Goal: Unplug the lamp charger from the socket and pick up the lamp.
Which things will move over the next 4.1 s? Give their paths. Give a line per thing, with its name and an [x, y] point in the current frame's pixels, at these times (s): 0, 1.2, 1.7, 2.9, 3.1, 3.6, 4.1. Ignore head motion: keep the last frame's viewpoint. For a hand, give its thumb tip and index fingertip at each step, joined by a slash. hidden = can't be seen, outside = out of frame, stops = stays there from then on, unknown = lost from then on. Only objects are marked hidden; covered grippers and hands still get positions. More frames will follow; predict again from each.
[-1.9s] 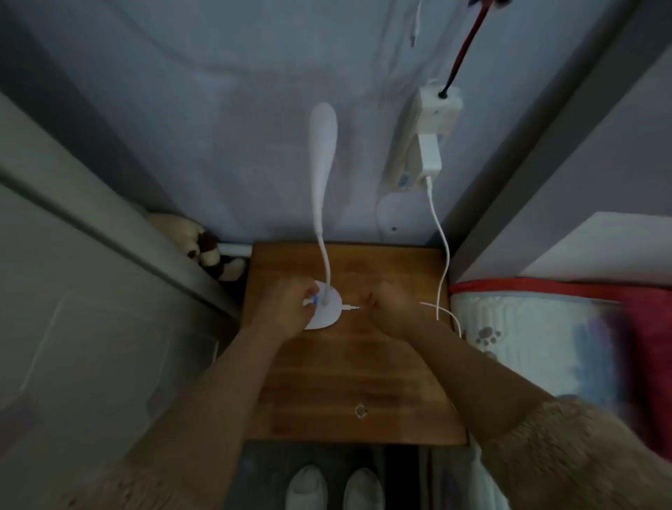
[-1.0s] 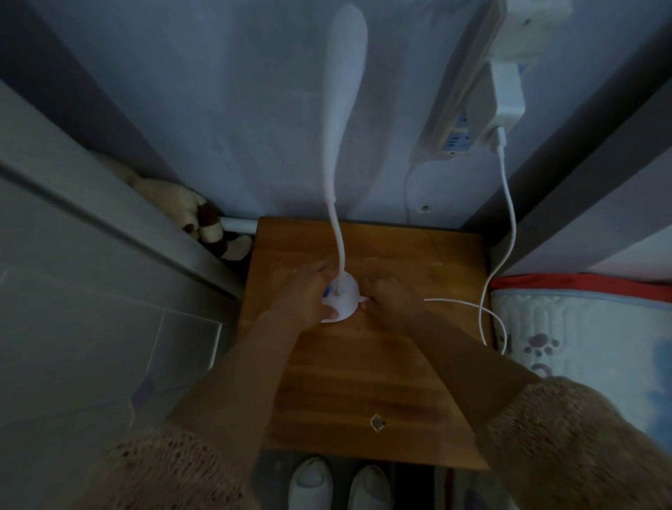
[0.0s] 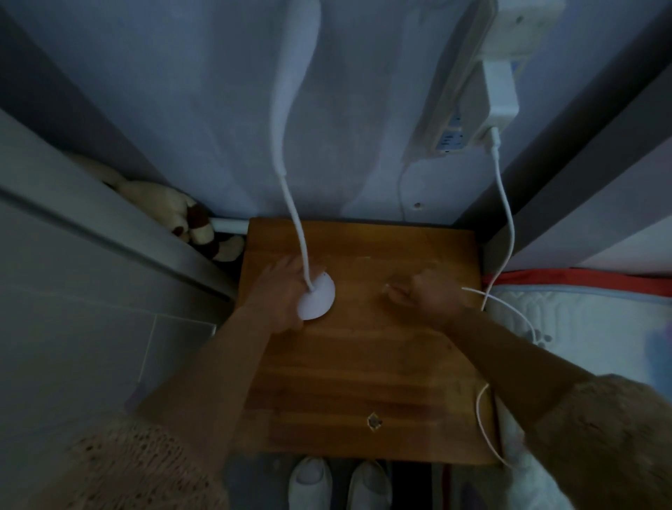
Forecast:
white gooseneck desk lamp: [315, 297] [327, 299] [363, 299] stops
white charger with cable: [490, 99] [490, 99] [490, 99] [495, 130] [495, 142] [540, 158] [596, 141]
left hand: [305, 319]/[323, 261] [332, 298]/[324, 257] [330, 278]/[318, 303] outside/[481, 59] [441, 12]/[481, 61] [477, 60]/[493, 75] [423, 38]/[457, 62]
right hand: [384, 283]/[388, 285] [404, 252]/[396, 256] [541, 82]/[527, 104] [498, 132]/[487, 134] [491, 140]/[490, 150] [539, 168]/[555, 173] [612, 137]/[586, 139]

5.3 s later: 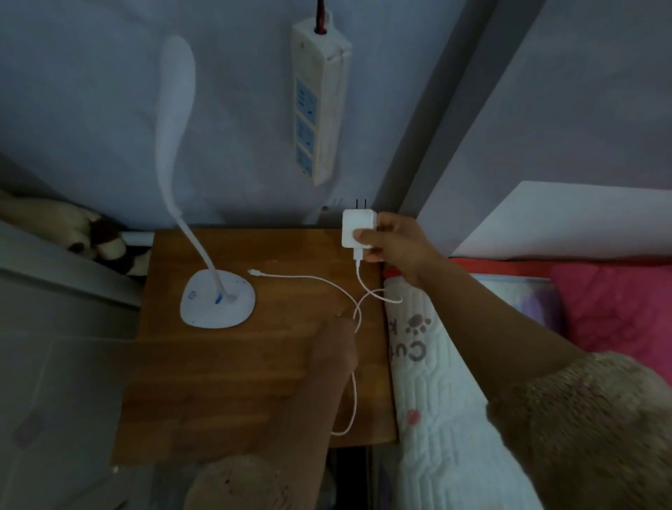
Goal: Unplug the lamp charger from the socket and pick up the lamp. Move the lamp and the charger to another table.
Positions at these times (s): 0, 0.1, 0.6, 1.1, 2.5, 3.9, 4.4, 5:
white charger with cable: [359, 228] [363, 232] [358, 239] [360, 246] [205, 291] hidden hidden hidden
left hand: [351, 331]/[350, 312] [337, 322]/[343, 298] [288, 252]/[300, 234] [260, 219]/[278, 221] [200, 276]/[213, 273] unknown
right hand: [352, 234]/[356, 225] [361, 238]/[363, 229] [363, 233]/[345, 236] [367, 235]/[352, 245] [264, 256]/[247, 236] unknown

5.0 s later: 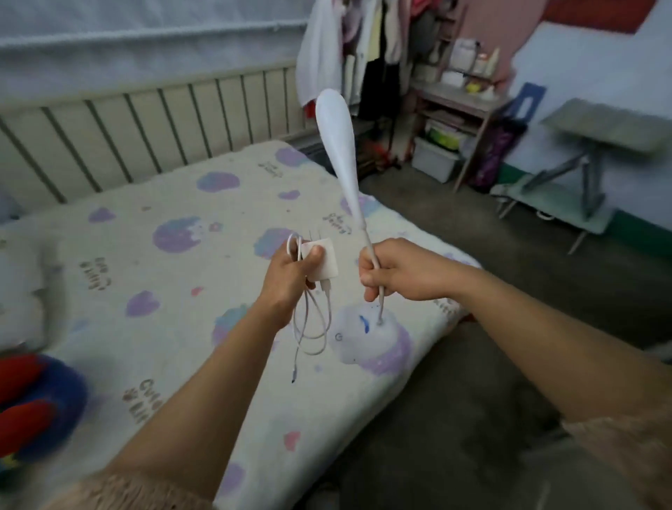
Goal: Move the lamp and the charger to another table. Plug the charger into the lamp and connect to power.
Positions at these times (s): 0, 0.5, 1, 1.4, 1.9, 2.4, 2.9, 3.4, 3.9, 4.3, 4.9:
white gooseneck desk lamp: [363, 332] [505, 232] [586, 188] [635, 152] [652, 109] [644, 94] [625, 102] [617, 108] stops
white charger with cable: [319, 259] [487, 176] [568, 147] [625, 115] [652, 73] [644, 67] [628, 79] [623, 82] [633, 73] [656, 68] outside
left hand: [317, 250]/[314, 256] [488, 169]/[487, 170] [571, 142]/[566, 146] [625, 112]/[625, 111] [653, 70]/[655, 69] [645, 64]/[643, 66] [628, 78]/[624, 81] [622, 81]/[620, 83] [632, 74]/[632, 74] [647, 68]/[650, 69] [644, 79]/[638, 97]
right hand: [361, 273]/[370, 280] [525, 191]/[528, 197] [608, 154]/[609, 156] [660, 121]/[659, 124] outside [662, 73]/[664, 73] [641, 83]/[643, 83] [636, 83]/[635, 85] [644, 73]/[643, 74] [658, 72]/[657, 76] outside

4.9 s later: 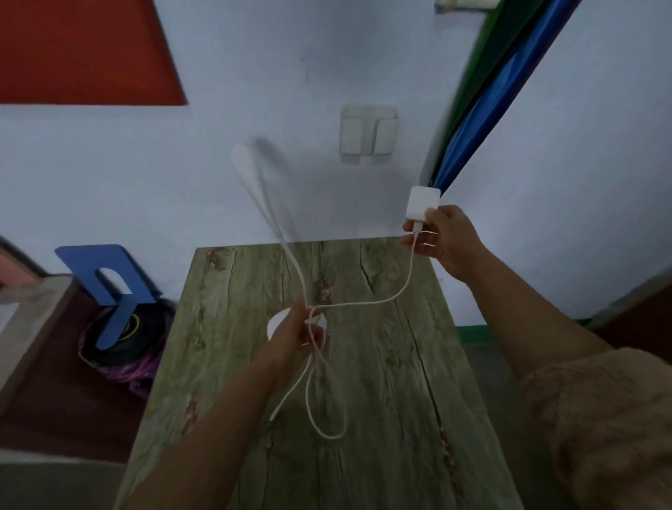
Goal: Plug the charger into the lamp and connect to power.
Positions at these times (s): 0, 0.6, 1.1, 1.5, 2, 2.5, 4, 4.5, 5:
white gooseneck desk lamp: [294, 328] [294, 328] [294, 328] [294, 328] [294, 328] [297, 323] [305, 317] stops
white charger with cable: [423, 204] [367, 270] [360, 278] stops
left hand: [305, 295]/[324, 316] [341, 312]/[350, 300] [344, 312]/[353, 300] [341, 385]/[359, 370] [343, 421]/[350, 421] [308, 344]/[322, 333] [299, 299]/[308, 305] [295, 300]/[306, 307] [302, 300]/[309, 309]
right hand: [429, 212]/[423, 210] [375, 267]/[377, 267] [364, 271]/[363, 270] [338, 297]/[337, 320] [314, 300]/[305, 317] [356, 276]/[348, 289] [334, 295]/[331, 296] [332, 293]/[330, 295] [331, 295]/[338, 303]

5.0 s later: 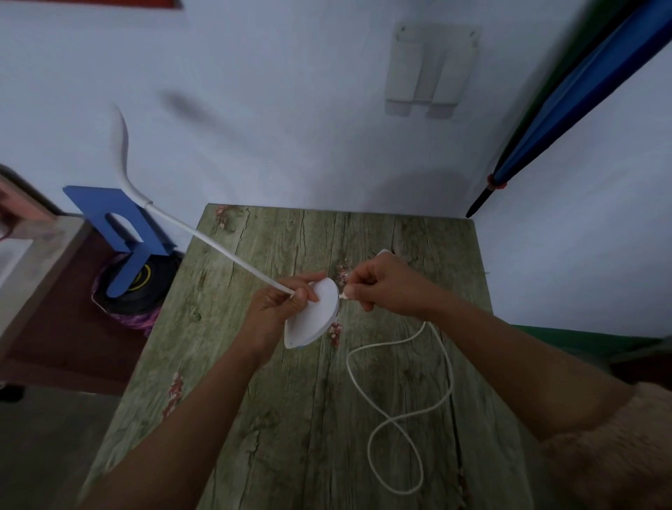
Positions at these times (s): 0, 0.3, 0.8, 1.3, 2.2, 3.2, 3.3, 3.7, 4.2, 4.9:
white gooseneck desk lamp: [313, 312] [314, 313] [312, 303] [309, 314] [297, 311] [289, 314] stops
white charger with cable: [385, 256] [385, 256] [385, 256] [385, 256] [383, 260] [386, 192] [399, 168] [470, 57] outside outside
left hand: [307, 291]/[315, 303] [313, 295]/[319, 304] [308, 279]/[319, 288] [310, 297]/[319, 299] [314, 302]/[321, 297] [311, 263]/[298, 288] [331, 237]/[314, 262] [399, 95]/[408, 114] outside outside
right hand: [345, 289]/[353, 301] [344, 289]/[355, 302] [349, 292]/[350, 287] [344, 307]/[340, 307] [371, 267]/[384, 243] [401, 163]/[380, 183] [422, 127]/[387, 160] [484, 42]/[462, 61] outside outside

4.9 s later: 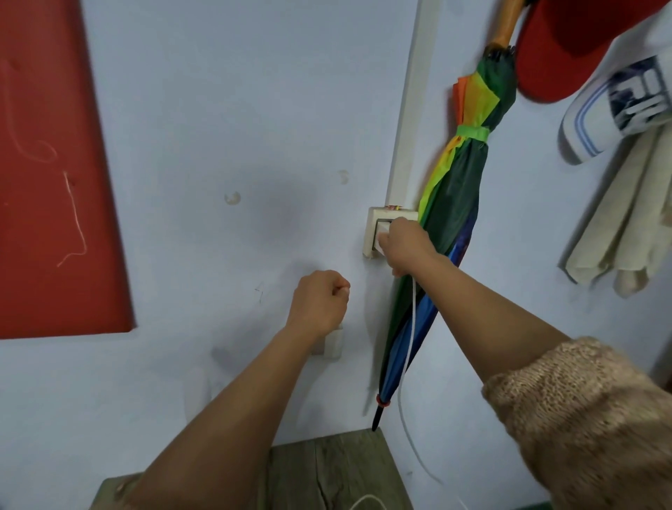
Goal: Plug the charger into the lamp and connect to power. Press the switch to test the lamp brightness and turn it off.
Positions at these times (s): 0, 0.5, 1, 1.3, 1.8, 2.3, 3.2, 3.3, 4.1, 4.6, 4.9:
left hand: [339, 290]/[352, 296] [335, 301]/[347, 305] [274, 346]/[285, 344] [218, 474]/[225, 478] outside outside outside outside outside stops
right hand: [381, 245]/[388, 248] [380, 244]/[385, 245] [314, 312]/[308, 285] [265, 505]/[246, 490] outside outside outside outside outside outside outside

